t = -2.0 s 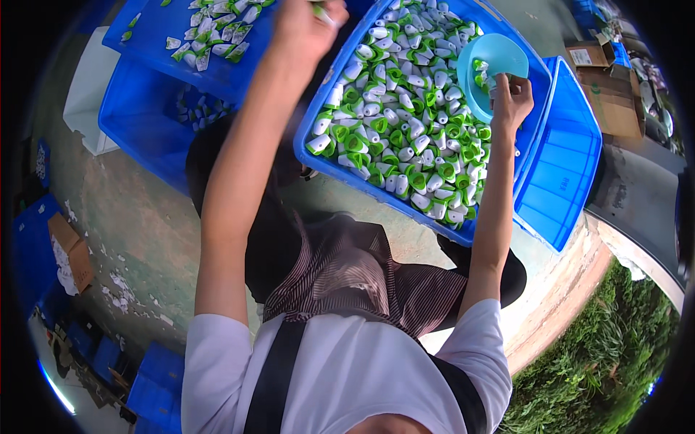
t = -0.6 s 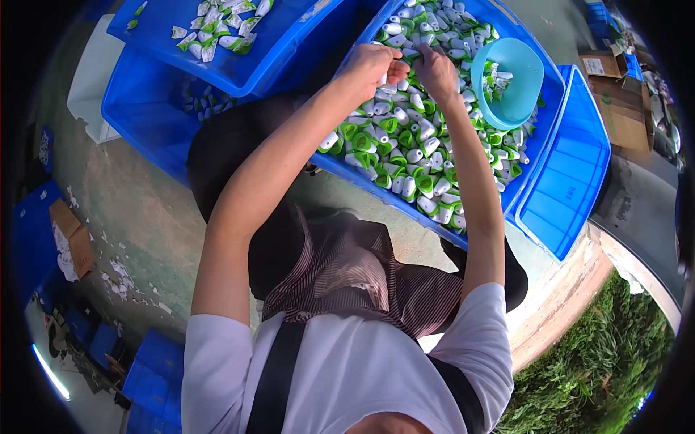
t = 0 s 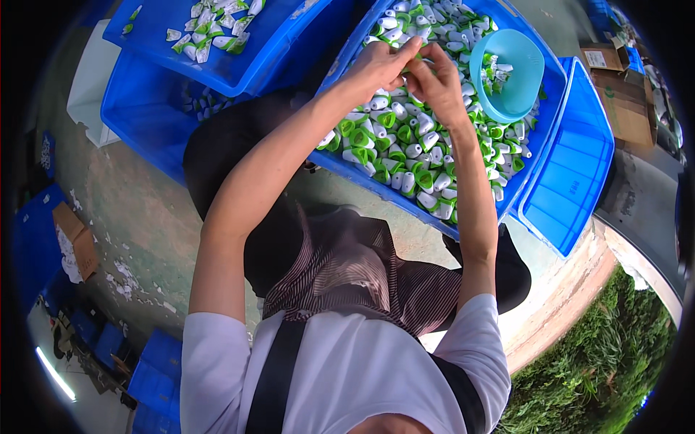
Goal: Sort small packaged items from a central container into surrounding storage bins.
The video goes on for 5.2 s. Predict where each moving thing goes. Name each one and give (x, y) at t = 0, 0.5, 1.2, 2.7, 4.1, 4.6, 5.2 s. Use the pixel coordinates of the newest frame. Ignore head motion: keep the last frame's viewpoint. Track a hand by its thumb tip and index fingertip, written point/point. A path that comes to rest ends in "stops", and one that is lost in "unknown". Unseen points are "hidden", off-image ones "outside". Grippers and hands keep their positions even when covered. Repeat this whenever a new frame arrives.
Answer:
handful of green and white plastic pieces: hidden hidden (394, 50) (379, 59) (387, 83) hidden hidden
green and white plastic cap: hidden hidden hidden hidden (403, 69) (411, 74) (419, 71)
left hand: (418, 38)/(407, 71) (397, 37)/(400, 50) (417, 19)/(409, 49) (387, 34)/(388, 53) (394, 62)/(408, 76) (406, 53)/(413, 73) (430, 56)/(425, 78)
right hand: (418, 59)/(417, 59) (411, 65)/(414, 56) (435, 51)/(425, 49) (401, 59)/(412, 59) (417, 68)/(417, 64) (412, 75)/(415, 74) (419, 73)/(420, 71)

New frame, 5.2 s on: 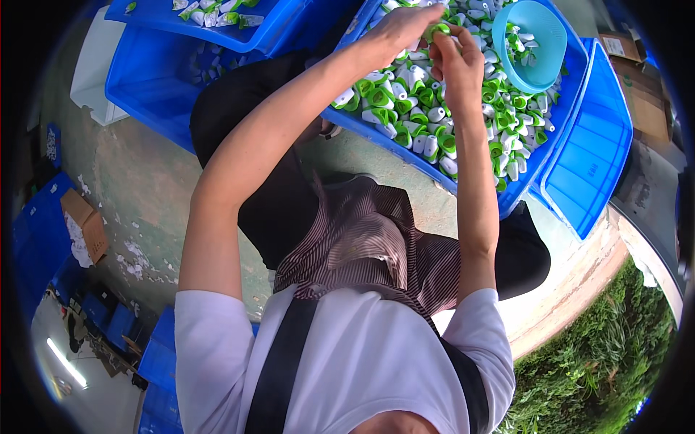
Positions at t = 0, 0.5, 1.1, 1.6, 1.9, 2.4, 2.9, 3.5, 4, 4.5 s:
handful of green and white plastic pieces: hidden (402, 45) (410, 39) (416, 34) (414, 36) (411, 40) hidden hidden (421, 26) hidden
left hand: (449, 15)/(444, 38) (423, 9)/(424, 34) (445, 35)/(425, 52) (431, 16)/(427, 37) (426, 20)/(419, 36) (436, 13)/(434, 37) (461, 9)/(443, 39) (433, 22)/(420, 39) outside/(434, 20) outside
right hand: (438, 31)/(439, 30) (428, 71)/(422, 61) (439, 58)/(442, 52) (447, 47)/(442, 45) (415, 65)/(425, 59) (440, 42)/(441, 33) (451, 18)/(452, 14) (433, 51)/(440, 43) (482, 29)/(474, 14) (426, 36)/(430, 28)

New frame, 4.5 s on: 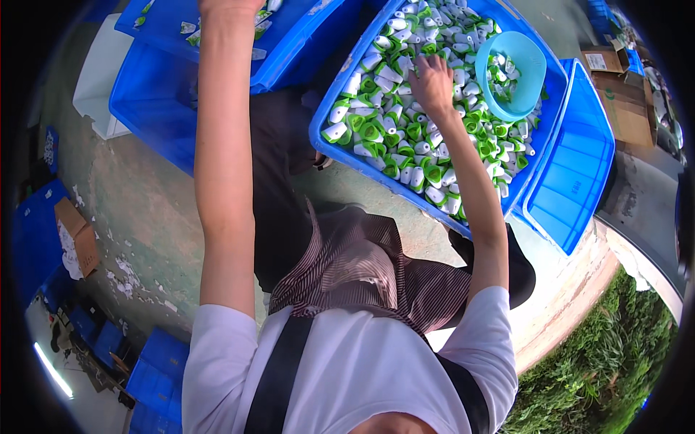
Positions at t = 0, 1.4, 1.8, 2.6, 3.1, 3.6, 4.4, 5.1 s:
left hand: outside (434, 45)/(425, 65) (395, 32)/(401, 50) (446, 56)/(437, 79) (425, 52)/(424, 69) (437, 61)/(434, 76) outside (451, 50)/(454, 65)
right hand: (416, 72)/(420, 63) (415, 62)/(422, 60) (456, 63)/(446, 61) (443, 69)/(442, 69) (439, 92)/(449, 83) (435, 75)/(445, 62) (483, 74)/(501, 71) (454, 65)/(456, 66)

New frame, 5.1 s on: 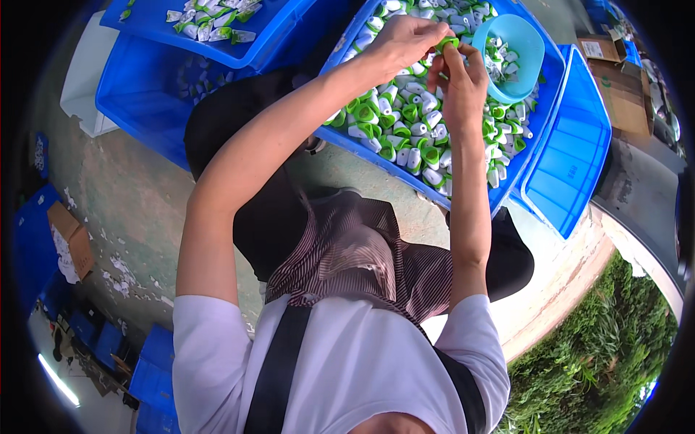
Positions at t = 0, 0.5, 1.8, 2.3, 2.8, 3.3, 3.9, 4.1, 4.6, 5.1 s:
green and white plastic cap: (446, 46) (454, 90) hidden hidden hidden hidden hidden hidden hidden hidden
green and white plastic cap: hidden hidden (439, 94) (466, 123) hidden hidden hidden hidden hidden hidden
left hand: (450, 30)/(451, 45) (427, 27)/(428, 47) (455, 79)/(434, 92) (443, 46)/(437, 73) (441, 62)/(436, 77) (438, 78)/(428, 89) (447, 58)/(447, 74) (451, 56)/(448, 69) (407, 22)/(412, 39) (403, 8)/(409, 26)
right hand: (453, 45)/(454, 46) (469, 81)/(453, 80) (437, 98)/(449, 79) (469, 97)/(456, 98) (437, 136)/(436, 128) (451, 109)/(456, 104) (449, 65)/(447, 64) (458, 65)/(455, 61) (440, 17)/(439, 20) (416, 50)/(433, 43)

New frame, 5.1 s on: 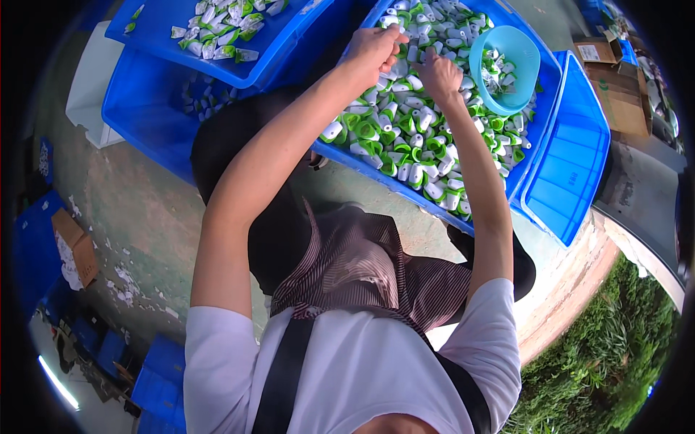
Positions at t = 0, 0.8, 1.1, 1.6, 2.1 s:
left hand: (398, 25)/(403, 43) (434, 41)/(433, 60) (443, 44)/(432, 75) outside outside
right hand: (412, 65)/(429, 57) (438, 49)/(432, 56) (439, 57)/(439, 58) (482, 77)/(493, 78) (432, 98)/(444, 91)

